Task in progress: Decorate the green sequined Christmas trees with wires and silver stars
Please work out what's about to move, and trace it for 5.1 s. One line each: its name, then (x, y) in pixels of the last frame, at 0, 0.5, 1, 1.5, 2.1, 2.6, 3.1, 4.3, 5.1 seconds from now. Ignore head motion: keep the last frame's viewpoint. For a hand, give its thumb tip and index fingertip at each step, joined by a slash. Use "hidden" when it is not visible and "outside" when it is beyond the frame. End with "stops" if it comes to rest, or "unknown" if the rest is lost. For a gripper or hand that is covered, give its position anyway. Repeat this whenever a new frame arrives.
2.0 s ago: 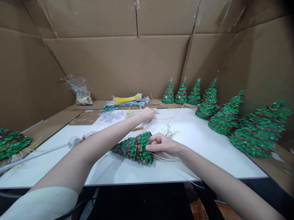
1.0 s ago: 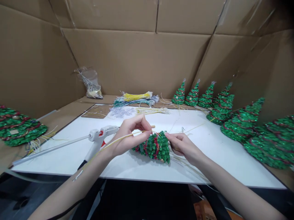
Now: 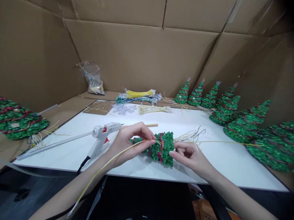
yellow wire: (109, 161) (111, 164) (105, 163) (99, 164) (95, 165) (97, 165) (97, 165) (99, 167) (99, 168)
left hand: (155, 141)/(153, 142) (156, 143)/(156, 143) (150, 140)/(151, 139) (145, 139)/(145, 138) (140, 139)/(140, 140) (141, 141)/(141, 142) (140, 141)/(141, 143) (143, 143)/(144, 145) (141, 145)/(143, 146)
right hand: (168, 152)/(183, 158) (168, 166)/(167, 164) (169, 163)/(167, 160) (205, 148)/(179, 170) (187, 127)/(179, 114) (168, 134)/(178, 146) (166, 137)/(173, 149) (174, 166)/(192, 163) (177, 166)/(190, 169)

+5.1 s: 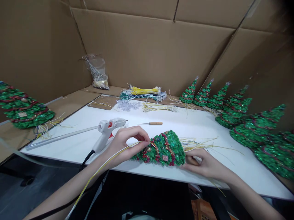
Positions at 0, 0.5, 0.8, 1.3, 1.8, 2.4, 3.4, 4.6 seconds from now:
green sequined Christmas tree with star and wires: (163, 149) (162, 149) (162, 149) (163, 149) (165, 143) (164, 149) (162, 146) (164, 150)
right hand: (181, 166)/(194, 169) (190, 152)/(185, 155) (179, 140)/(185, 153) (181, 143)/(178, 148) (182, 153)/(179, 154) (178, 169)/(175, 166) (182, 143)/(182, 151) (179, 170)/(180, 168)

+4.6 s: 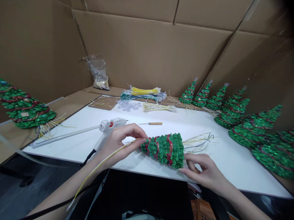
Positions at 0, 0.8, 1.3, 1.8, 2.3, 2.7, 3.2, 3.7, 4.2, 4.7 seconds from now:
green sequined Christmas tree with star and wires: (164, 149) (162, 149) (162, 151) (162, 151) (162, 150) (164, 147) (190, 134) (198, 99) (191, 96) (189, 98)
yellow wire: (104, 160) (132, 106) hidden hidden hidden hidden hidden (154, 116) stops
left hand: (144, 139)/(145, 140) (154, 129)/(151, 129) (159, 114)/(157, 111) (166, 121)/(163, 119) (158, 175)/(168, 128) (163, 164)/(175, 128) (181, 143)/(215, 122) (194, 106)/(214, 98) (189, 100)/(198, 100) (193, 104)/(195, 103)
right hand: (179, 168)/(179, 166) (179, 169)/(176, 160) (192, 165)/(185, 156) (205, 164)/(195, 149) (186, 163)/(177, 126) (185, 158)/(176, 141) (196, 146)/(194, 139) (203, 120)/(203, 120) (191, 115)/(191, 112) (194, 116)/(194, 115)

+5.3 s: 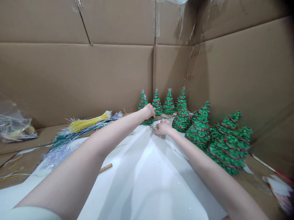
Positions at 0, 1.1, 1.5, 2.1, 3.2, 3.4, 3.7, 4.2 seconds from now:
green sequined Christmas tree with star and wires: (146, 114) (134, 122) stops
green sequined Christmas tree without star: (199, 130) (199, 130) (199, 130) (197, 132) (103, 209) (100, 216) (99, 213) (101, 212)
left hand: (154, 117)/(155, 114) (146, 143)/(146, 140) outside/(101, 209) outside outside outside outside outside
right hand: (155, 130)/(157, 127) (176, 118)/(178, 113) (199, 114)/(206, 112) (196, 112)/(205, 113) (81, 183)/(98, 174) (77, 193)/(95, 184) (77, 192)/(95, 184) (77, 194)/(98, 178)

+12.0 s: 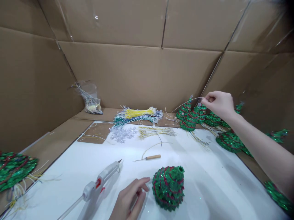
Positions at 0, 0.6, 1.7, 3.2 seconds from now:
gray-white wire: (185, 103) (166, 110) (154, 128) (140, 152)
right hand: (203, 100)/(205, 102) (181, 102)/(183, 104) (153, 138)/(155, 138) (131, 141)/(131, 138)

